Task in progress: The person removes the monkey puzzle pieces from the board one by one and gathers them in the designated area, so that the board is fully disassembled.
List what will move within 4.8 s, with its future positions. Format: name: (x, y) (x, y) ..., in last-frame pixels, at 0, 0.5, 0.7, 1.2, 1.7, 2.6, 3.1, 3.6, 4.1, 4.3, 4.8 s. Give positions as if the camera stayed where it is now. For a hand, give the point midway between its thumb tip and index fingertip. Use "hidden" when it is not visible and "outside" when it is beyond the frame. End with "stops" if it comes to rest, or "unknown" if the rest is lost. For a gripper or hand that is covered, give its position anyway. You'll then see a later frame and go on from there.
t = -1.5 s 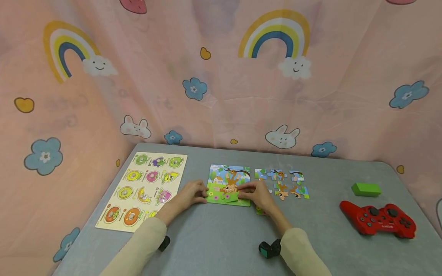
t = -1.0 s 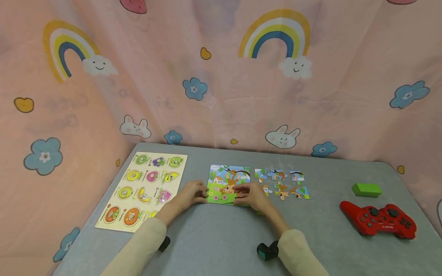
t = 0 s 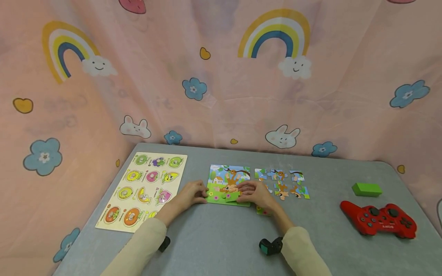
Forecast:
green puzzle edge piece with pink flower: (233, 196) (240, 192) (244, 194) (256, 200) (265, 203) (285, 207) (283, 208) (285, 210) stops
right hand: (243, 192) (251, 189) (256, 190) (267, 196) (276, 199) (297, 203) (296, 204) (298, 206) (293, 200) (285, 196) (263, 189)

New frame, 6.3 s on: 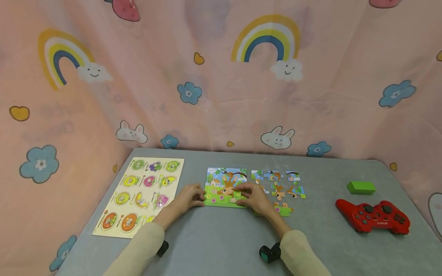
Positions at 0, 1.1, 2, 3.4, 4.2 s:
green puzzle corner piece with yellow flower: (238, 198) (240, 194) (265, 197) (303, 208) (304, 209)
right hand: (241, 195) (247, 191) (275, 193) (313, 204) (311, 207)

